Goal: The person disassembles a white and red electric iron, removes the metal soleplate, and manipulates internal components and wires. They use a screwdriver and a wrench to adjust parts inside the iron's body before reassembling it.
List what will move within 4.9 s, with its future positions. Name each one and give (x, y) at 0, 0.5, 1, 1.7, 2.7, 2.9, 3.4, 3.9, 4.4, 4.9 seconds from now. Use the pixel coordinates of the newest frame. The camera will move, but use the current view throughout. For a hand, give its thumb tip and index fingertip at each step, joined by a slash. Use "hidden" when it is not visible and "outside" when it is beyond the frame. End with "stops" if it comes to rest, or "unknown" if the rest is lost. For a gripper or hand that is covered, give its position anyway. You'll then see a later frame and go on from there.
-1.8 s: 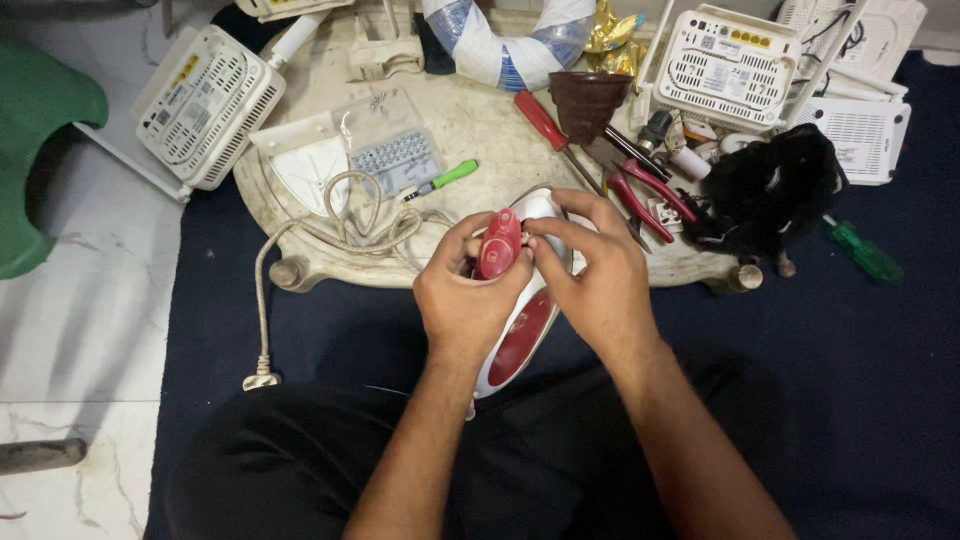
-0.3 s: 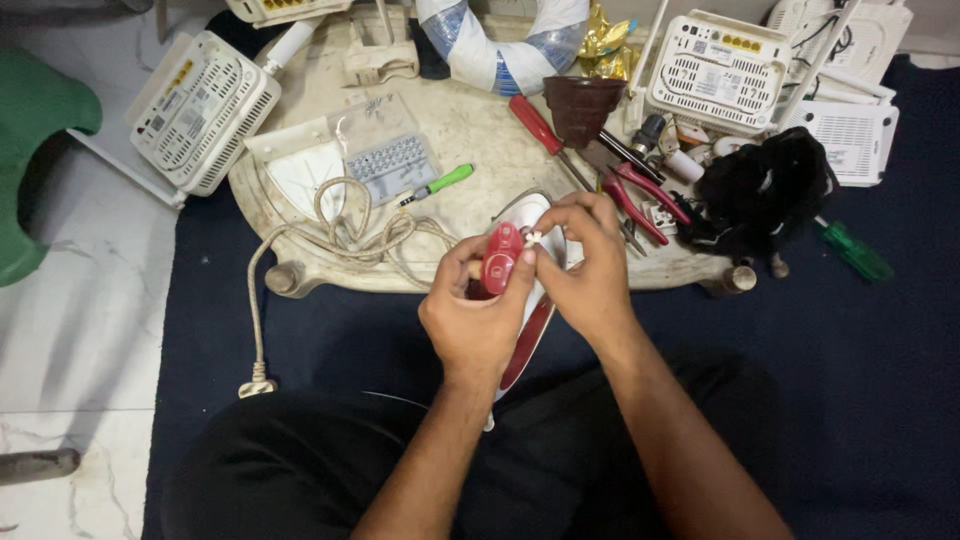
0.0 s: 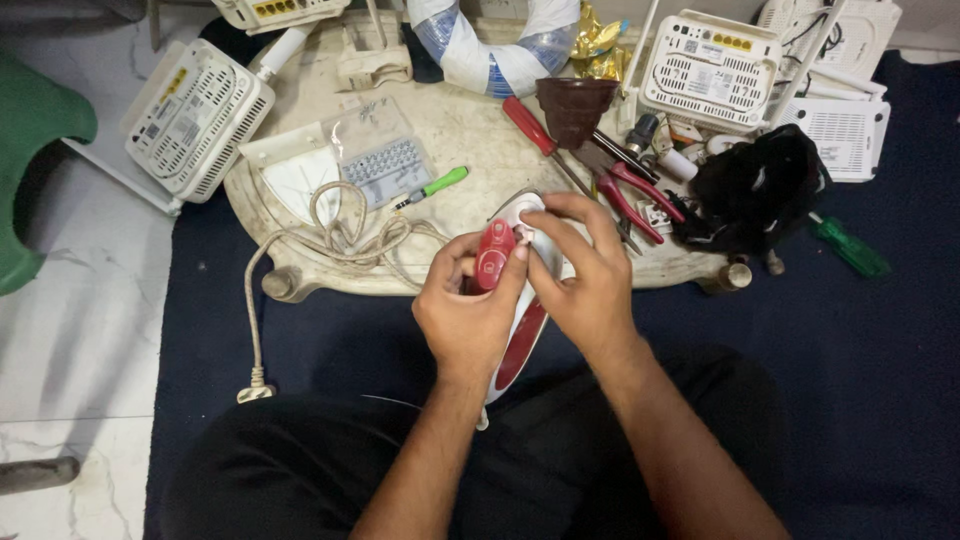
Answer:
left hand: (521, 249)/(488, 235) (517, 251)/(487, 236) (511, 247)/(481, 232) (517, 251)/(485, 235) (519, 247)/(486, 232) (501, 242)/(472, 230) (515, 248)/(482, 233) (518, 253)/(483, 235) (521, 256)/(484, 236) (513, 251)/(479, 232)
right hand: (530, 251)/(534, 218) (531, 249)/(534, 216) (527, 257)/(535, 233) (526, 253)/(532, 232) (532, 249)/(523, 219) (526, 255)/(522, 228) (531, 248)/(532, 222) (530, 254)/(530, 245) (530, 256)/(534, 245) (526, 248)/(529, 235)

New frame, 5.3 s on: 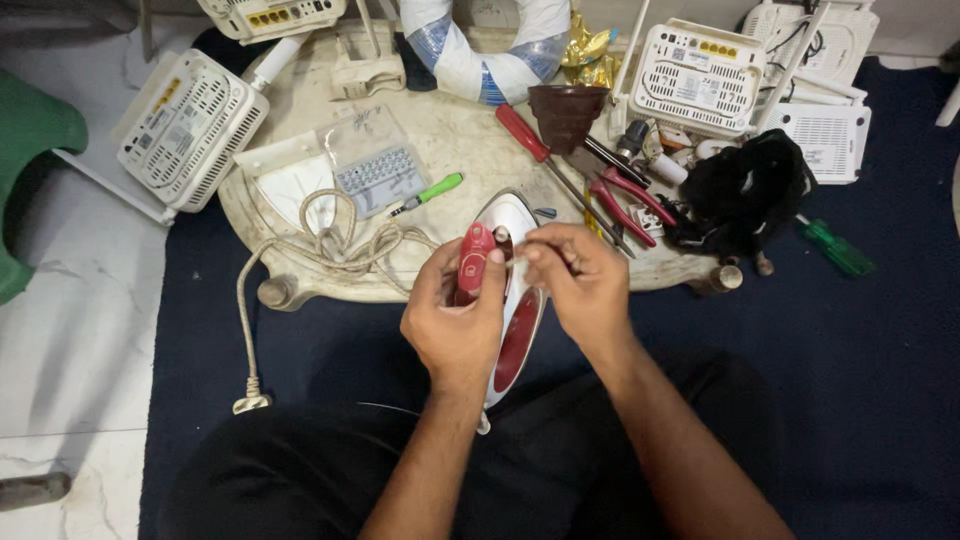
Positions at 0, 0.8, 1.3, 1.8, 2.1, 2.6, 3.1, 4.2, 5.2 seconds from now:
red iron handle cover with buttons: (475, 262) (488, 268) (484, 267) (485, 267) (484, 267) (484, 268) (482, 267) (488, 269) (501, 260)
left hand: (495, 255)/(463, 238) (509, 258)/(472, 239) (508, 258)/(473, 237) (508, 259)/(475, 238) (508, 258)/(473, 238) (506, 260)/(473, 239) (506, 260)/(474, 241) (511, 263)/(480, 241) (522, 256)/(495, 234)
right hand: (530, 247)/(531, 233) (525, 253)/(519, 234) (520, 255)/(518, 235) (518, 256)/(513, 236) (518, 256)/(511, 238) (518, 255)/(518, 238) (516, 254)/(552, 218) (517, 257)/(531, 207) (527, 259)/(538, 239)

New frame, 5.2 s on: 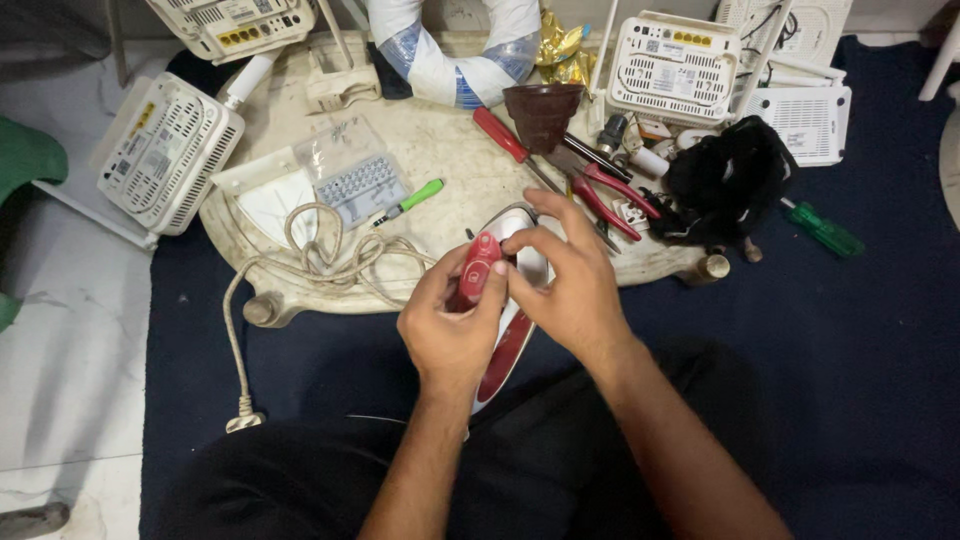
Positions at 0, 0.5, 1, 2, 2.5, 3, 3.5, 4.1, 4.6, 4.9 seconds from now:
right hand: (505, 267)/(514, 247) (525, 260)/(525, 253) (513, 278)/(519, 260) (511, 271)/(504, 247) (503, 264)/(512, 247) (502, 264)/(494, 242) (511, 267)/(500, 244) (516, 269)/(491, 250) (507, 255)/(500, 236) (516, 255)/(509, 233)

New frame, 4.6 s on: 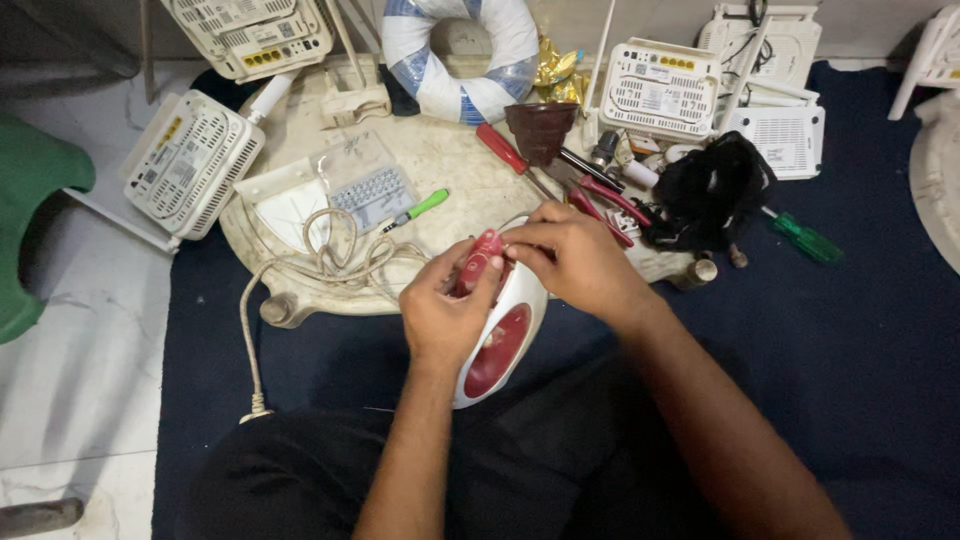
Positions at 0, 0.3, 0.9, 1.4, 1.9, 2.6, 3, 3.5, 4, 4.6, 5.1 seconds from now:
red iron handle cover with buttons: (478, 264) (483, 264) (499, 279) (501, 283) (489, 281) (481, 273) (478, 273) (479, 279) (495, 280) (494, 277) (488, 262)
left hand: (497, 261)/(477, 241) (501, 262)/(480, 240) (517, 281)/(504, 249) (525, 285)/(509, 249) (506, 283)/(498, 250) (498, 282)/(497, 242) (502, 272)/(490, 249) (502, 272)/(493, 251) (516, 283)/(490, 246) (505, 282)/(486, 249) (485, 274)/(478, 238)
right hand: (510, 255)/(503, 237) (517, 255)/(511, 235) (536, 247)/(521, 218) (528, 254)/(514, 223) (523, 258)/(510, 225) (524, 257)/(511, 228) (525, 253)/(514, 225) (528, 265)/(506, 239) (514, 273)/(502, 237) (514, 260)/(507, 239) (519, 257)/(520, 239)

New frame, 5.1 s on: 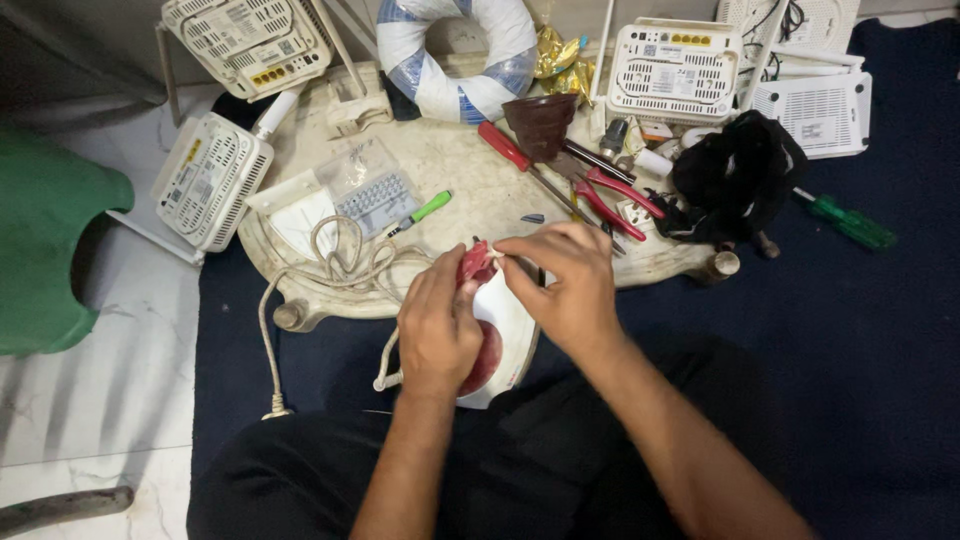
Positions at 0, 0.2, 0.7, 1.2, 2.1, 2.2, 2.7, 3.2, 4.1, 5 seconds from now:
left hand: (470, 282)/(460, 247) (469, 282)/(461, 244) (473, 282)/(466, 248) (481, 289)/(478, 254) (474, 284)/(468, 250) (474, 283)/(468, 249) (461, 282)/(461, 246) (465, 282)/(463, 247) (474, 282)/(467, 250) (488, 288)/(483, 257)

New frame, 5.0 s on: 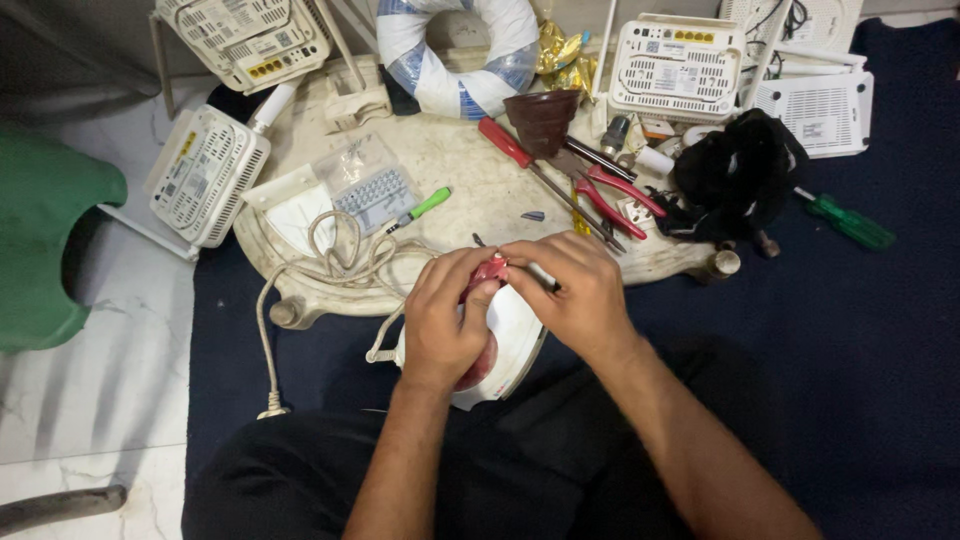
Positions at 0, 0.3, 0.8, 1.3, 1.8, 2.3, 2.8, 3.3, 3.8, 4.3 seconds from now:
white and red electric iron: (486, 322) (486, 324) (484, 324) (481, 326) (477, 328) (479, 330) (471, 325) (470, 333) (472, 334) (520, 326)
red iron handle cover with buttons: (482, 276) (483, 277) (483, 278) (481, 279) (474, 281) (474, 288) (469, 283) (465, 281) (467, 282) (527, 295)
left hand: (493, 283)/(489, 251) (493, 281)/(489, 252) (491, 279)/(487, 250) (494, 285)/(487, 255) (481, 287)/(481, 255) (498, 297)/(486, 259) (485, 288)/(481, 259) (478, 279)/(478, 261) (483, 287)/(484, 261) (526, 338)/(500, 288)
right hand: (503, 271)/(508, 248) (505, 268)/(510, 251) (507, 268)/(506, 245) (508, 271)/(507, 251) (518, 311)/(509, 256) (509, 314)/(501, 252) (501, 323)/(503, 256) (497, 320)/(501, 256) (506, 322)/(509, 262) (561, 272)/(536, 242)

